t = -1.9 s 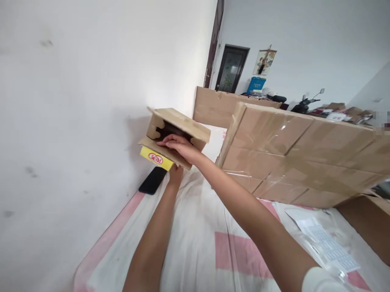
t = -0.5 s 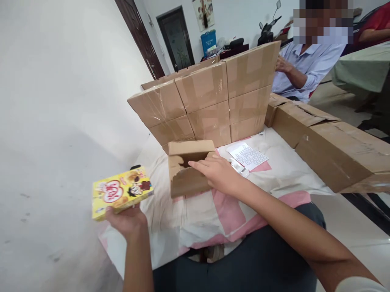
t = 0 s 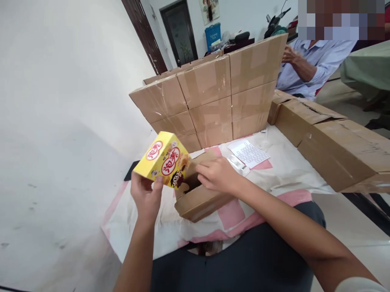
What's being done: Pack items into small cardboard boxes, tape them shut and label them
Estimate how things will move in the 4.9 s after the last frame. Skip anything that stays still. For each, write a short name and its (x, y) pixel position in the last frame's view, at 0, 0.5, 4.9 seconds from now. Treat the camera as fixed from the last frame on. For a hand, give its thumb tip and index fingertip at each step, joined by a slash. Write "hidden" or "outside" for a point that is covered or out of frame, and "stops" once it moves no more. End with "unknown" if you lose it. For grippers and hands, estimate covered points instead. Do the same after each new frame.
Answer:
small brown cardboard box: (202, 191) (204, 191) (221, 183)
yellow snack box: (163, 161) (177, 155) (229, 176)
left hand: (163, 173)/(150, 165) (174, 158)/(170, 144) (239, 190)/(243, 185)
right hand: (200, 173)/(200, 174) (209, 161)/(206, 161) unknown

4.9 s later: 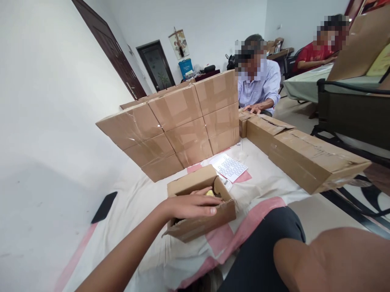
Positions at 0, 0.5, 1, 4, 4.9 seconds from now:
small brown cardboard box: (200, 207) (197, 214) (187, 221) (176, 214) (178, 215)
yellow snack box: (210, 195) (208, 200) (194, 204) (178, 207) hidden
left hand: (217, 213)/(224, 204) (222, 216)/(213, 218) (212, 224)/(198, 228) unknown

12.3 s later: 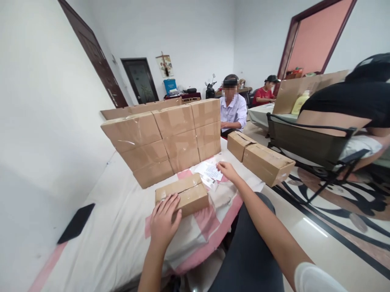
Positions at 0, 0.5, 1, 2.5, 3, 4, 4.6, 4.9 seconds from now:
right hand: (217, 165)/(218, 170) (207, 175)/(211, 180) (208, 175)/(211, 180) (208, 178)/(213, 179) (211, 177)/(216, 179) (213, 181)/(219, 177) (215, 181)/(215, 176) (215, 183)/(214, 178)

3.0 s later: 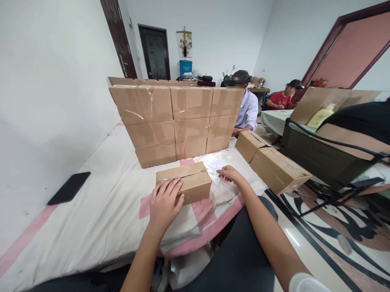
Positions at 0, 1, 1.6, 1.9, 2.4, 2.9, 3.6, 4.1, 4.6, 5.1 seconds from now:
left hand: (181, 193)/(183, 182) (180, 193)/(183, 181) (180, 193)/(183, 182) (180, 192)/(183, 182) (180, 193)/(183, 182) (180, 194)/(183, 183) (182, 207)/(186, 204) (182, 206)/(187, 205) (164, 172)/(167, 178) (167, 180)/(161, 180)
right hand: (216, 172)/(222, 176) (218, 177)/(225, 174) (220, 177)/(221, 172) (220, 179)/(220, 174) (222, 180)/(220, 174) (222, 179)/(222, 175) (189, 211)/(181, 196) (190, 206)/(184, 189) (194, 165)/(191, 157) (184, 173)/(184, 163)

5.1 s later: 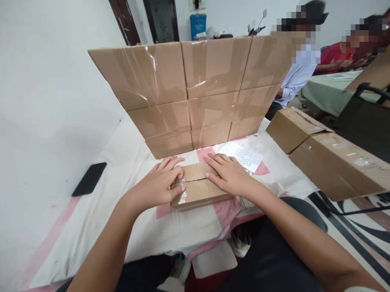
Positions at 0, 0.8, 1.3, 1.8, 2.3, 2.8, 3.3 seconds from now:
small brown cardboard box: (200, 185) (202, 187) (199, 189) (203, 195) stops
white sheet of labels: (243, 157) (243, 157) (242, 155) (241, 147) (269, 157) (276, 157) (272, 160)
left hand: (185, 185)/(177, 184) (191, 182)/(184, 167) (180, 180)/(177, 173) (159, 185)/(157, 177) (258, 168)/(258, 149) (269, 157)/(269, 144) (268, 158)/(266, 145)
right hand: (206, 174)/(204, 159) (209, 173)/(208, 160) (251, 153)/(253, 152) (249, 148)/(257, 136) (275, 155)/(266, 142) (272, 159)/(269, 137) (268, 161)/(265, 135)

